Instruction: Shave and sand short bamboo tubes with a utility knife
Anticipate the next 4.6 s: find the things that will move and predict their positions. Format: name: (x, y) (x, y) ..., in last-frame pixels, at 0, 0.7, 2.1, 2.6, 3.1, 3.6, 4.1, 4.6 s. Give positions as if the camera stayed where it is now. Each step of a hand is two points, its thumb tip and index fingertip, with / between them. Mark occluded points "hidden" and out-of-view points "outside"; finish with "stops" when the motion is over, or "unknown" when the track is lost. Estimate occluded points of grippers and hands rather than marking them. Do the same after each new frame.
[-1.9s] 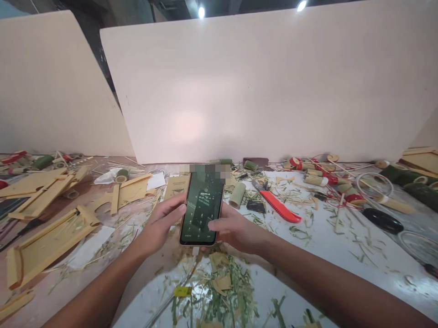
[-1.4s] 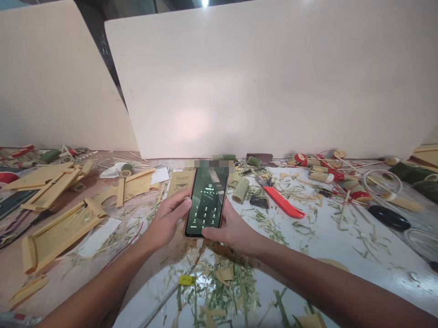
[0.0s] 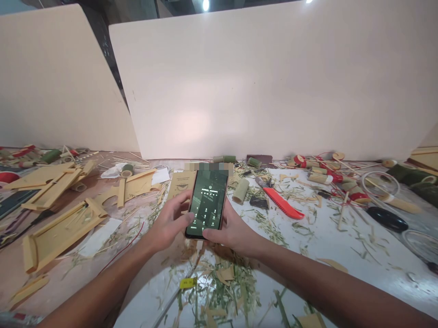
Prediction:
black smartphone: (207, 204) (176, 195) (168, 201) (169, 198) (168, 202) stops
left hand: (200, 211)/(207, 194) (173, 192)/(178, 187) (174, 197)/(173, 180) (176, 207)/(167, 181) (176, 201)/(169, 185) (173, 201)/(171, 189) (174, 198)/(171, 188) (174, 203)/(171, 190)
right hand: (201, 234)/(205, 194) (223, 196)/(222, 180) (289, 206)/(285, 203) (316, 247)/(310, 240) (318, 253)/(304, 247) (284, 235)/(275, 234) (278, 232)/(270, 230) (278, 231)/(270, 229)

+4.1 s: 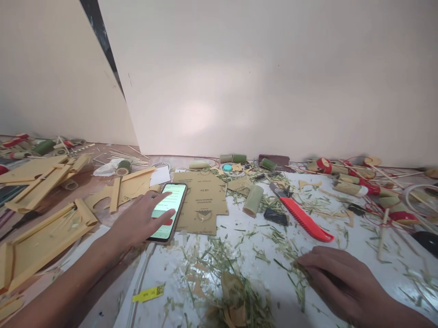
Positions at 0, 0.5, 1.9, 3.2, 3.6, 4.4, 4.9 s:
short shaved bamboo tube: (253, 200) (253, 200) (253, 200) (238, 221) (248, 227) (236, 217) (241, 217)
small black sandpaper piece: (275, 216) (275, 216) (275, 216) (275, 210) (262, 231) (258, 221) (255, 215)
left hand: (174, 209)/(172, 193) (173, 215)/(171, 197) (252, 216)/(241, 191) (258, 236)/(251, 232) (269, 248)/(270, 232) (257, 229)/(247, 225) (256, 223)/(254, 210)
right hand: (309, 268)/(299, 266) (309, 267)/(299, 264) (275, 228)/(276, 214) (273, 215)/(264, 203) (260, 228)/(260, 235) (258, 233)/(262, 241) (284, 207)/(300, 208)

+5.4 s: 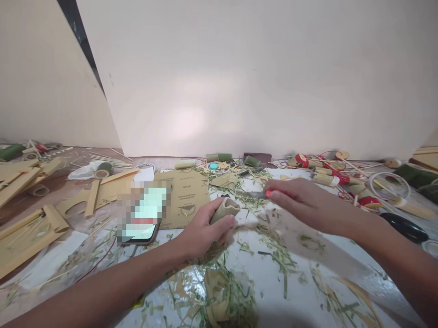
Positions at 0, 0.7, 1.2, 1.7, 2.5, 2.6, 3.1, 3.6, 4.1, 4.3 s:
short shaved bamboo tube: (226, 216) (226, 224) (226, 219) (223, 216) (224, 220) (223, 220) (220, 214) (218, 212) (214, 210) (214, 211)
red utility knife: (277, 194) (262, 220) (264, 214) (274, 196) (254, 220) (253, 220) (253, 214) (260, 194) (244, 223) (244, 223)
right hand: (266, 196)/(280, 207) (251, 224)/(273, 230) (254, 218)/(277, 222) (266, 197)/(271, 206) (246, 226)/(259, 225) (246, 225)/(259, 223) (245, 215)/(258, 216) (255, 195)/(264, 207) (237, 226)/(249, 233) (238, 227)/(250, 235)

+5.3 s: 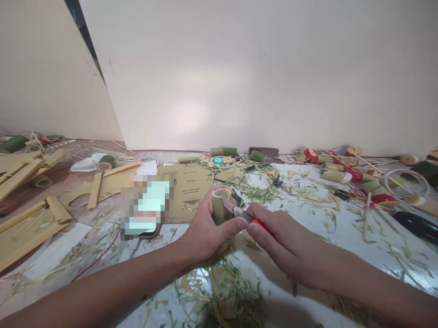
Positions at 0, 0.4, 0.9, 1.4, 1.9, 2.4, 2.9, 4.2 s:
small black sandpaper piece: (237, 198) (237, 198) (237, 198) (237, 198) (237, 198) (237, 198) (237, 198) (247, 193)
red utility knife: (252, 220) (248, 222) (247, 220) (249, 220) (248, 222) (249, 219) (268, 188) (296, 195)
left hand: (250, 220)/(235, 198) (246, 212)/(235, 206) (242, 207)/(231, 202) (245, 215)/(232, 200) (245, 217)/(232, 202) (239, 205)/(229, 197) (248, 214)/(234, 202) (245, 209)/(236, 200)
right hand: (246, 225)/(254, 239) (240, 225)/(250, 238) (238, 223)/(246, 235) (241, 224)/(251, 241) (242, 227)/(249, 244) (242, 219)/(248, 227) (264, 187)/(272, 198) (245, 196)/(256, 203)

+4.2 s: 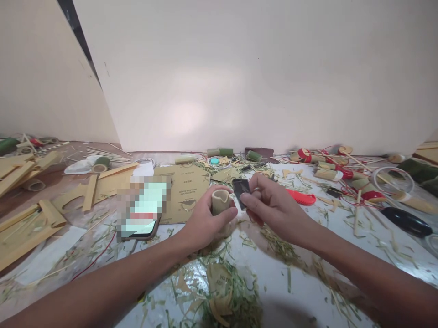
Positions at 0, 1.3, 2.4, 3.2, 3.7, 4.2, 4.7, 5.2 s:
small black sandpaper piece: (242, 191) (250, 182) (242, 188) (242, 190) (238, 193) (236, 208) stops
red utility knife: (299, 197) (299, 197) (299, 197) (299, 197) (299, 197) (299, 197) (279, 188) (268, 195)
left hand: (240, 207)/(232, 199) (238, 207)/(230, 201) (234, 203)/(226, 205) (234, 203)/(225, 205) (237, 206)/(229, 207) (233, 208)/(227, 210) (236, 210)/(229, 211) (236, 206)/(224, 210)
right hand: (240, 194)/(251, 201) (250, 180)/(255, 181) (236, 186)/(245, 195) (236, 190)/(236, 193) (230, 192)/(230, 195) (230, 197)/(229, 198) (268, 197)/(275, 192) (265, 193)/(271, 204)

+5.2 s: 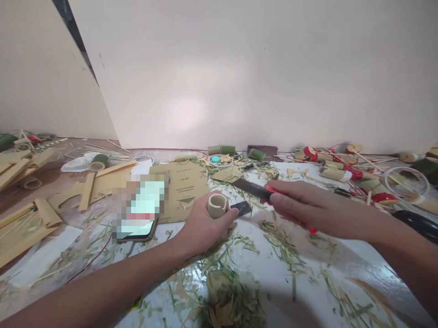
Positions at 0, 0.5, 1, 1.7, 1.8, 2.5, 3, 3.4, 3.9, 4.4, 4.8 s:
red utility knife: (275, 200) (259, 209) (257, 214) (251, 214) (249, 215) (253, 208) (262, 201) (255, 215) (253, 205) (264, 195) (250, 220)
left hand: (239, 210)/(226, 213) (237, 210)/(230, 214) (235, 213)/(233, 213) (234, 214)/(225, 213) (232, 215)/(224, 213) (228, 213)/(224, 217) (230, 213)/(226, 213) (225, 220)/(223, 216) (227, 212)/(223, 215) (235, 219)/(222, 217) (228, 229)/(222, 217)
right hand: (271, 197)/(276, 208) (255, 214)/(269, 226) (256, 219)/(266, 233) (245, 213)/(258, 231) (244, 214)/(257, 232) (244, 212)/(261, 216) (255, 202)/(272, 209) (245, 220)/(263, 224) (242, 210)/(261, 210) (259, 197)/(269, 203) (244, 223)/(256, 230)

